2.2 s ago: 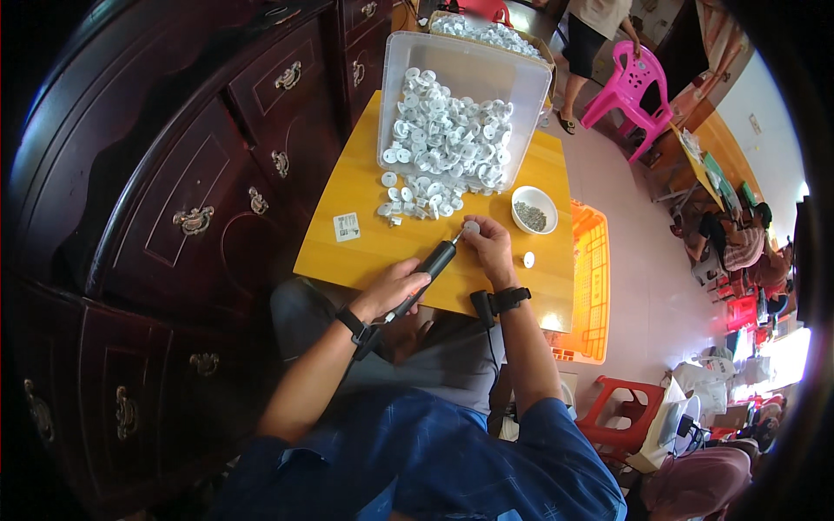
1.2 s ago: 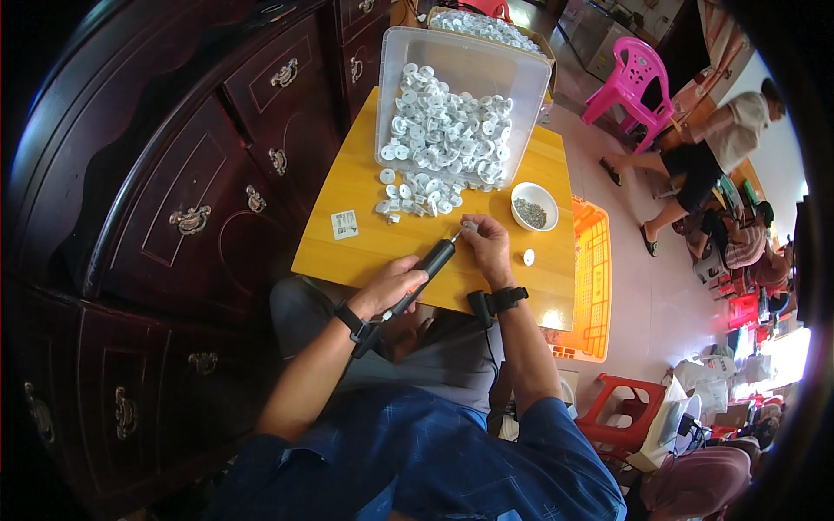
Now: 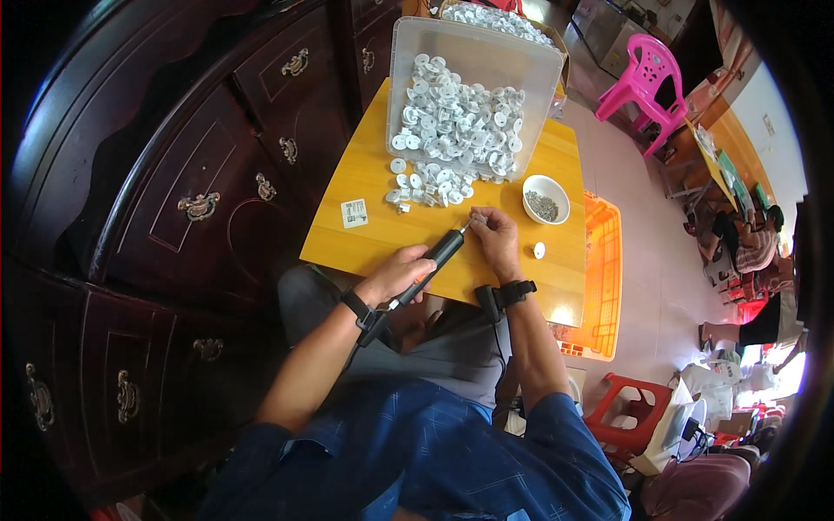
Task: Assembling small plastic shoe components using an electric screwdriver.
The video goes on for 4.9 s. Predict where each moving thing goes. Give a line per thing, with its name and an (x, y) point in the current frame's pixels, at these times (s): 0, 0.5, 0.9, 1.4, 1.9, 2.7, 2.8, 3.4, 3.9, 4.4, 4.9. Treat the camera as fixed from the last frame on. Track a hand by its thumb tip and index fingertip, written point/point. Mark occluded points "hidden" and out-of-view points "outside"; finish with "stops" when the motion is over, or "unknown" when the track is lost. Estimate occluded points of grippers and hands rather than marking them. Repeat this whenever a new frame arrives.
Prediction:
black electric screwdriver: (434, 259) (433, 258) (431, 256) (431, 253) (390, 240) (401, 196) (406, 197) (392, 192) stops
round white plastic component: (478, 219) (478, 218) (476, 218) (476, 213) (480, 217) (518, 243) stops
left hand: (432, 263)/(434, 268) (432, 261)/(432, 268) (431, 260)/(431, 266) (433, 254)/(431, 261) (396, 237)/(396, 246) (408, 211)/(390, 203) (409, 217)/(393, 203) (395, 203)/(386, 210) stops
right hand: (472, 221)/(471, 210) (471, 218)/(470, 211) (469, 218)/(469, 209) (469, 209)/(469, 202) (473, 215)/(473, 211) (444, 246)/(442, 224) (364, 274)/(353, 256) (239, 428)/(242, 404) (244, 470)/(229, 432) (263, 479)/(232, 459) (262, 468)/(241, 440)

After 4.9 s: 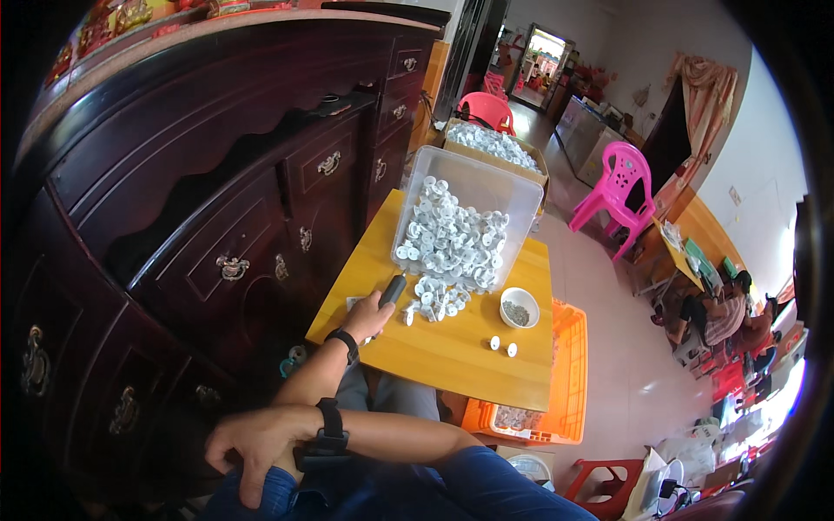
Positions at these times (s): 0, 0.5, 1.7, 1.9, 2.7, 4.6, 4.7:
black electric screwdriver: (390, 294) (389, 310) (400, 329) (406, 337) (420, 361) (375, 379) (372, 378)
left hand: (392, 304)/(383, 307) (393, 321)/(379, 318) (402, 342)/(393, 331) (407, 350)/(400, 337) (417, 376)/(417, 364) (374, 388)/(384, 383) (370, 386)/(379, 382)
right hand: (261, 507)/(238, 481) (302, 426)/(301, 410) (511, 314)/(512, 312) (512, 314)/(515, 312) (470, 329)/(471, 327) (426, 344)/(426, 331) (424, 342)/(425, 329)

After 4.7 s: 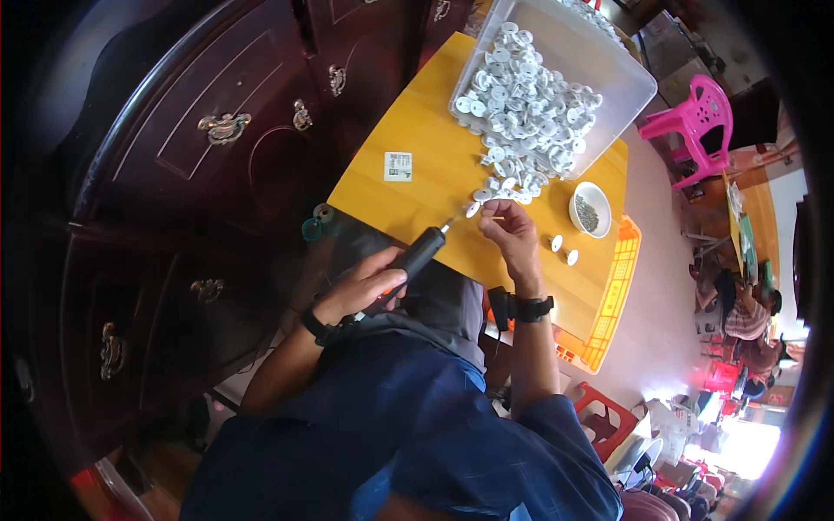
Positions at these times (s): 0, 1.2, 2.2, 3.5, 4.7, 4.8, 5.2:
black electric screwdriver: (409, 262) (429, 265) (433, 265) (430, 267) (436, 269) stops
round white plastic component: (472, 210) (497, 225) (490, 225) stops
left hand: (405, 273)/(416, 267) (422, 280)/(428, 273) (428, 279)/(424, 280) (423, 279)/(425, 280) (430, 281)/(435, 281) stops

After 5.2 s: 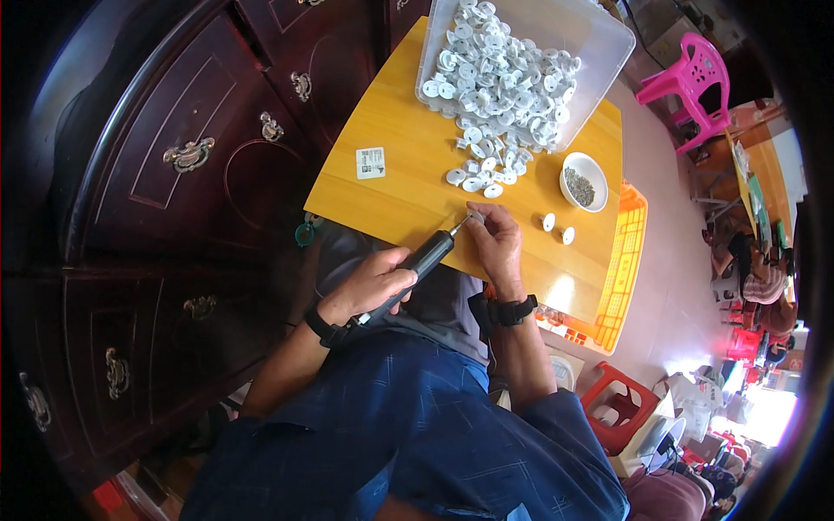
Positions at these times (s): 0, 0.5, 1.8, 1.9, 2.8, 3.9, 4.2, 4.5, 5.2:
black electric screwdriver: (420, 263) (420, 262) (415, 249) (411, 248) (403, 254) (330, 276) (344, 276) (371, 298) (414, 316)
round white plastic component: (476, 216) (476, 215) (489, 210) (495, 211) (508, 229) stops
left hand: (414, 275)/(414, 280) (414, 274)/(416, 278) (410, 264)/(405, 269) (406, 263)/(402, 269) (396, 272)/(400, 270) (326, 291)/(338, 278) (339, 297)/(349, 281) (364, 321)/(376, 298) (401, 340)/(406, 304)
right hand: (470, 221)/(471, 207) (469, 221)/(471, 206) (486, 212)/(485, 199) (491, 211)/(491, 199) (542, 208)/(544, 193) (576, 177)/(580, 175) (590, 167)/(593, 163) (587, 183)/(583, 177) (485, 254)/(486, 248)

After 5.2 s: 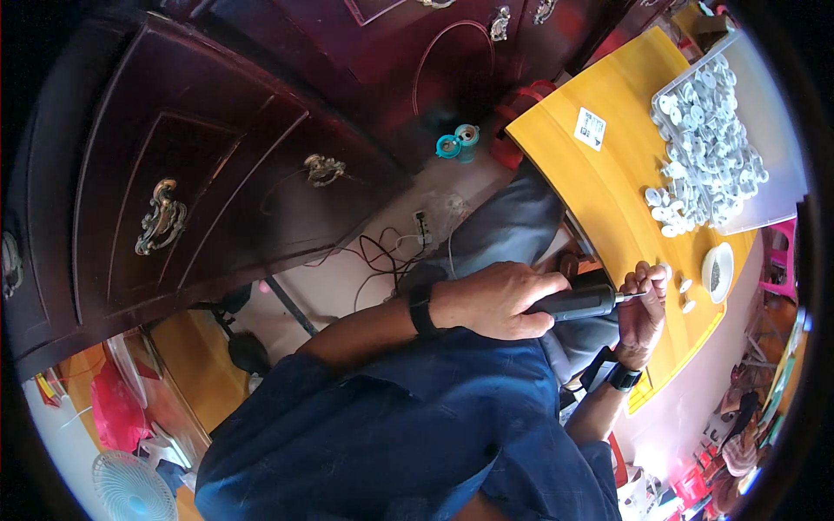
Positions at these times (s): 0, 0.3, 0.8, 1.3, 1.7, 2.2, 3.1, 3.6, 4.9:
black electric screwdriver: (567, 303) (568, 297) (566, 292) (578, 276) (586, 274) stops
round white plastic component: (665, 272) (665, 272) (665, 272) (657, 269) (649, 261) (642, 261) stops
left hand: (544, 321)/(562, 286) (546, 318)/(562, 284) (549, 310)/(563, 289) (563, 296)/(571, 271) (576, 292)/(574, 267) (580, 287)/(568, 271) (574, 284)/(569, 267) (573, 284)/(568, 278) (582, 284)/(581, 284)
right hand: (646, 283)/(646, 278) (650, 287)/(652, 284) (638, 282)/(645, 268) (654, 268)/(665, 262) (646, 262)/(650, 251) (639, 260)/(642, 249) stops

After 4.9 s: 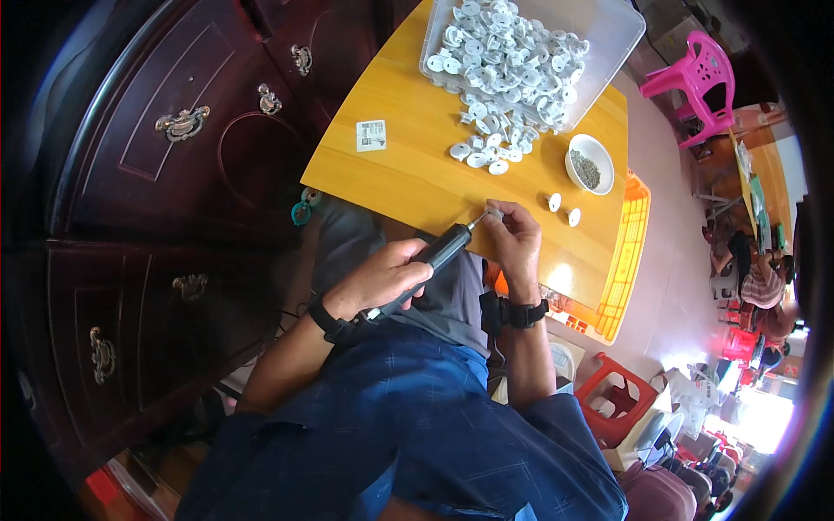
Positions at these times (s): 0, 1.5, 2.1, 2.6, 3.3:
round white plastic component: (494, 214) (542, 221) (561, 217) stops
left hand: (430, 269)/(436, 269) (426, 272)/(424, 276) (422, 274)/(419, 277) (418, 275)/(418, 277) (426, 276)/(431, 269)
right hand: (487, 216)/(489, 204) (539, 221)/(546, 211) (584, 160)/(586, 157) (576, 165)/(579, 165) (524, 188)/(523, 181)

